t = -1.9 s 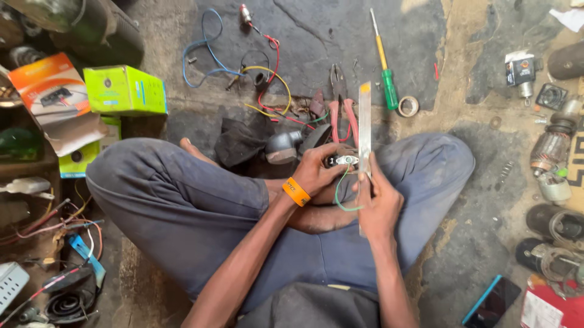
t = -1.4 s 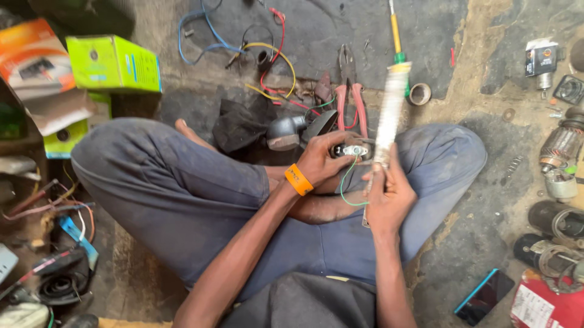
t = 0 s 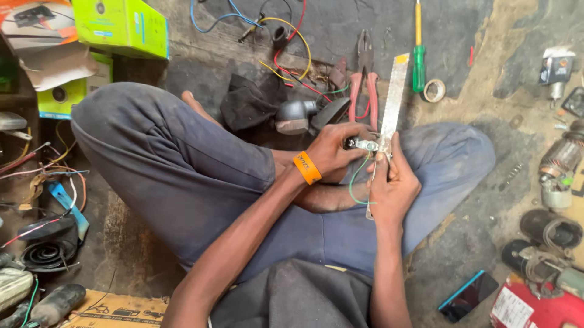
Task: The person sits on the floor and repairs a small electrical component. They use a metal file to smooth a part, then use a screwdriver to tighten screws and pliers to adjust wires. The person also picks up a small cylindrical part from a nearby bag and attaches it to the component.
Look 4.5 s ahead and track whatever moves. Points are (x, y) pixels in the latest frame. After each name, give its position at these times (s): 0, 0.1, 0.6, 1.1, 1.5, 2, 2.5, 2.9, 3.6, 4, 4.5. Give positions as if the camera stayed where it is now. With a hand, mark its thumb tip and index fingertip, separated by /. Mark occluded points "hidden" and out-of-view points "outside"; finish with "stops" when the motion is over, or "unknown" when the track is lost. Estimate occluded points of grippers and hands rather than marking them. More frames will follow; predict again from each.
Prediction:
orange indicator lamp with green wire: (366, 144) (364, 143) (364, 140) (364, 124) (467, 119) outside (516, 99) (377, 124) (381, 139) (382, 141) (387, 141)
flat metal file blade with yellow tip: (387, 135) (387, 130) (386, 129) (395, 179) (377, 196) (394, 179) (402, 178) (455, 154) (414, 154) (407, 147) (404, 148)
left hand: (364, 151)/(369, 136) (363, 151)/(370, 135) (364, 149)/(370, 133) (359, 130)/(362, 114) (433, 142)/(455, 111) (566, 243)/outside (493, 139)/(537, 47) (387, 127)/(385, 106) (386, 145)/(386, 130) (387, 147)/(389, 133) (385, 145)/(383, 131)
right hand: (379, 154)/(394, 130) (379, 155)/(394, 130) (379, 157)/(392, 133) (388, 198)/(402, 175) (376, 202)/(381, 185) (383, 187)/(388, 174) (390, 183)/(394, 171) (410, 149)/(414, 137) (406, 169)/(423, 143) (398, 161)/(416, 135) (398, 157)/(414, 133)

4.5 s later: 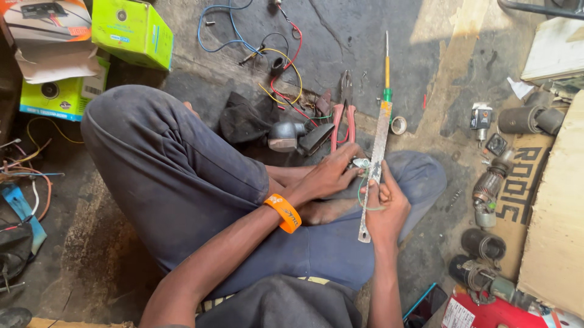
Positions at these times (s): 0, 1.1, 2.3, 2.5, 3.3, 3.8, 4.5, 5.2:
orange indicator lamp with green wire: (361, 165) (354, 170) (320, 153) (312, 158) (324, 133) (319, 175) (316, 117) (319, 111)
flat metal file blade with yellow tip: (375, 171) (349, 239) stops
small metal screw: hidden hidden (362, 75) (362, 75) (362, 75) (362, 75) (348, 84) (334, 104)
left hand: (360, 168)/(358, 156) (350, 181)/(354, 160) (166, 155)/(93, 123) (248, 164)/(230, 141) (323, 125)/(329, 127) (327, 164)/(329, 167) (316, 106)/(322, 107) (315, 100)/(321, 104)
right hand: (370, 179)/(383, 159) (413, 174)/(442, 172) (350, 153)/(336, 139) (342, 152)/(327, 140) (372, 93)/(371, 81) (367, 84)/(368, 74) (359, 79)/(359, 78) (343, 110)/(339, 101)

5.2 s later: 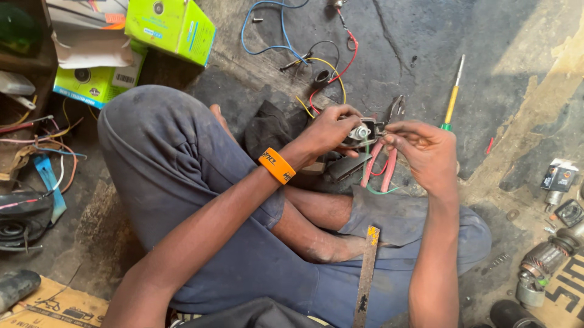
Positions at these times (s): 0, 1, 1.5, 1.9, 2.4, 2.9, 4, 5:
orange indicator lamp with green wire: (362, 131) (365, 136) (369, 130) (374, 130) (373, 127) (371, 127) (370, 134) (363, 169)
green and yellow screwdriver: (451, 105) (451, 105) (451, 105) (451, 105) (451, 105) (451, 105) (452, 98) (396, 247)
left hand: (361, 120)/(366, 123) (367, 133)/(366, 115) (376, 137)/(378, 117) (382, 143)/(386, 115) (380, 147)/(381, 108) (375, 140)/(376, 109) (380, 120)/(385, 122) (371, 170)/(386, 161)
right hand: (391, 138)/(389, 127) (379, 147)/(378, 136) (382, 147)/(381, 137) (387, 148)/(391, 141) (387, 143)/(389, 138) (395, 137)/(387, 136) (434, 108)/(452, 102) (393, 265)/(406, 252)

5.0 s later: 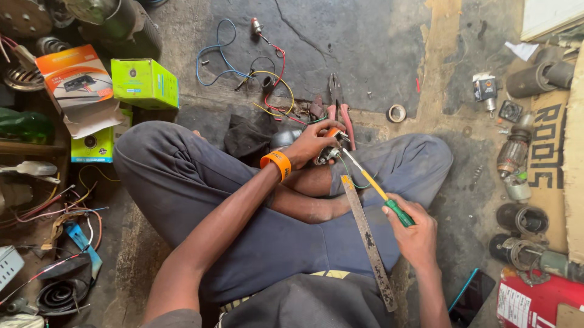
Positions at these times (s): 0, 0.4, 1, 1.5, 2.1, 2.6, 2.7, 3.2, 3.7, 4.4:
orange indicator lamp with green wire: (332, 146) (332, 146) (334, 146) (336, 149) (338, 151) (342, 156) (341, 156) (342, 157) (342, 164) (351, 156)
green and yellow screwdriver: (378, 189) (376, 188) (377, 189) (377, 191) (377, 192) (383, 194) (381, 195) (383, 200) (380, 206) (386, 196)
left hand: (338, 144)/(346, 132) (341, 148)/(348, 134) (342, 149)/(348, 134) (343, 132)/(351, 133) (345, 134)/(352, 135) (349, 136)/(354, 141) (350, 137)/(353, 142) (351, 138)/(354, 143) (355, 145)/(356, 148) (363, 138)/(366, 142)
right hand: (385, 208)/(391, 193) (384, 208)/(388, 194) (386, 209)/(390, 195) (386, 213)/(392, 211) (392, 212)/(388, 209) (401, 215)/(399, 214) (400, 214)/(393, 217) (401, 217)/(392, 220) (398, 222)/(386, 231) (395, 221)/(399, 220)

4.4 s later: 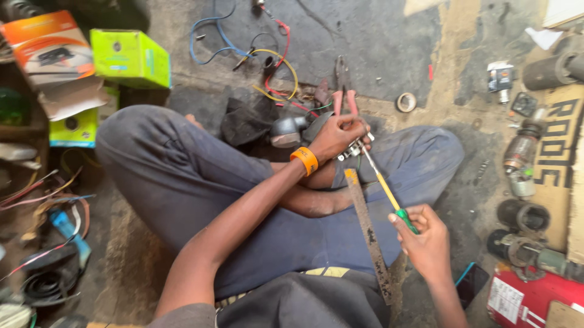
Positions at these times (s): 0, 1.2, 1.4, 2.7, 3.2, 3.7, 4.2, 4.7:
orange indicator lamp with green wire: (353, 147) (354, 150) (354, 152) (353, 150) (347, 152) (344, 150) (345, 157) (343, 165)
green and yellow screwdriver: (388, 191) (388, 199) (394, 199) (388, 198) (381, 200) (367, 206) (382, 201) (383, 210)
left hand: (367, 128)/(369, 133) (367, 135)/(370, 136) (368, 136)/(370, 137) (367, 135)/(368, 137) (362, 138)/(365, 137) (358, 141)/(359, 141) (358, 136)/(353, 146) (355, 148)/(353, 155)
right hand: (395, 216)/(399, 215) (400, 223)/(397, 224) (402, 225)/(407, 216) (398, 223)/(404, 214) (387, 226)/(392, 223) (386, 223)/(365, 225) (392, 231)/(397, 208) (397, 236)/(397, 219)

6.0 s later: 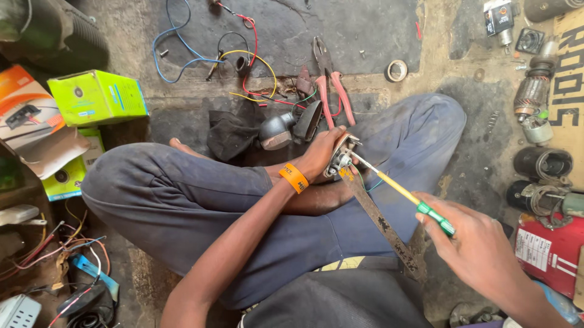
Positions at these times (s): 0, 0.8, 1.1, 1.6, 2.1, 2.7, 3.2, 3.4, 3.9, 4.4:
orange indicator lamp with green wire: (341, 156) (346, 155) (350, 159) (354, 154) (356, 156) stops
green and yellow screwdriver: (402, 191) (421, 174) (390, 154) (369, 144) (364, 134) (357, 135) (358, 137) (360, 140) (359, 141) (396, 134)
left hand: (343, 128)/(351, 146) (347, 125)/(362, 145) (359, 131)/(369, 153) (368, 126)/(374, 146) (367, 127)/(377, 150) (367, 130)/(374, 152) (370, 133)/(377, 152) (372, 138)/(378, 153) (372, 140)/(378, 153) (369, 136)/(376, 151)
right hand: (422, 221)/(419, 197) (428, 199)/(426, 186) (376, 171)/(385, 160) (370, 161)/(373, 149) (370, 158)/(368, 137) (373, 156)/(373, 139) (374, 160)/(378, 144) (374, 161)/(385, 150) (374, 164)/(382, 149) (385, 161)/(386, 156)

